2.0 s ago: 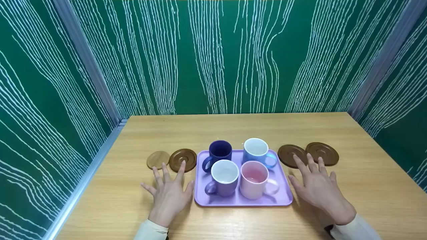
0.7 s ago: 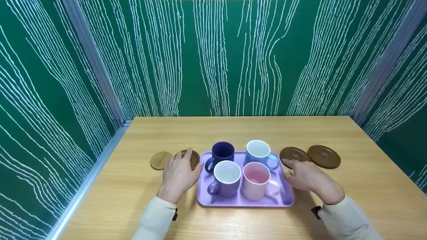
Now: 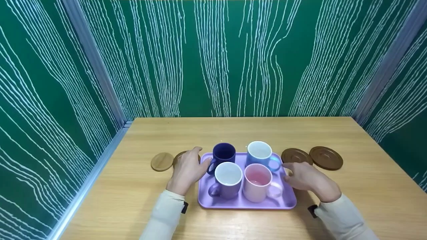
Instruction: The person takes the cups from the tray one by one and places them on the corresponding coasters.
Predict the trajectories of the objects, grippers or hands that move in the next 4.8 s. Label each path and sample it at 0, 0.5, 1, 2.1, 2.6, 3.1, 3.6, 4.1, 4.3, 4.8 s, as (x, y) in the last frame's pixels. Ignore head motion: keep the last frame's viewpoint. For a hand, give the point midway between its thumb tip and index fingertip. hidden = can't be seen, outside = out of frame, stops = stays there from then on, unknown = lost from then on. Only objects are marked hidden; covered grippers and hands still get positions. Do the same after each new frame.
left hand: (214, 152) (214, 154) (209, 154) (206, 154) (206, 156) (207, 158) (205, 157) (206, 155) stops
right hand: (291, 169) (291, 174) (289, 182) (291, 182) (293, 182) (294, 182) (293, 182) (296, 184) stops

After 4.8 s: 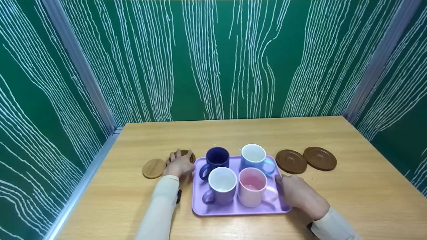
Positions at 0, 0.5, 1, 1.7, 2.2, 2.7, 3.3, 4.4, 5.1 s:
small brown saucer coaster: (181, 160) (182, 157) (184, 154) (188, 150) (194, 148) (199, 146) (202, 145) stops
left hand: (200, 157) (199, 154) (201, 150) (204, 147) (208, 147) (212, 145) (215, 145) (205, 138) (205, 146)

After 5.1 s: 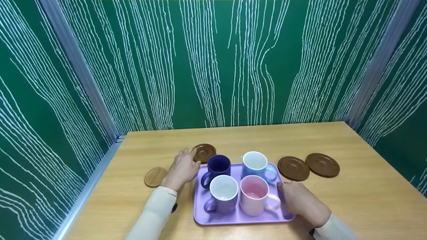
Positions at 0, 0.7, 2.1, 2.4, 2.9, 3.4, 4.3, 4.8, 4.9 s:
left hand: (206, 153) (205, 166) (209, 189) stops
right hand: (289, 193) (291, 194) (290, 194) (288, 194) (290, 194) (294, 175) (294, 166) (291, 168) (290, 168)

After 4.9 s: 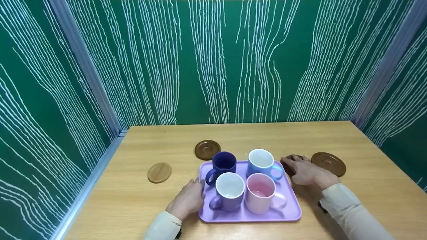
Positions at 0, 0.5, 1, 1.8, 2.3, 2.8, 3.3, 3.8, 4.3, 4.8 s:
dark brown saucer coaster: (296, 167) (296, 166) (295, 164) (291, 157) (288, 155) (285, 152) (278, 149) (273, 148) (268, 147) (267, 146)
right hand: (296, 167) (295, 167) (294, 163) (289, 155) (284, 152) (282, 149) (275, 147) (269, 147) (266, 147) (266, 147)

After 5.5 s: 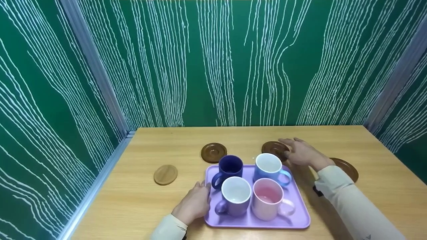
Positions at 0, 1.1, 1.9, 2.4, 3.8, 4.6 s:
left hand: (219, 188) (218, 189) (218, 189) (218, 189) (214, 181) (185, 160)
right hand: (290, 144) (302, 160) (299, 183) (298, 190) stops

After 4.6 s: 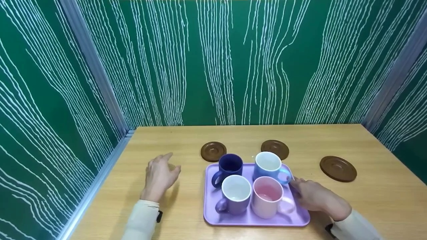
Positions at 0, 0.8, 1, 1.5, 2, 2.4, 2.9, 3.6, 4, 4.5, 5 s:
light round wooden coaster: (165, 173) (165, 173) (166, 173) (166, 173) (167, 172) (169, 166) (172, 160) (172, 155) stops
left hand: (185, 159) (184, 168) (182, 171) (181, 172) (182, 171) (186, 165) (188, 159) (188, 154) (188, 153) stops

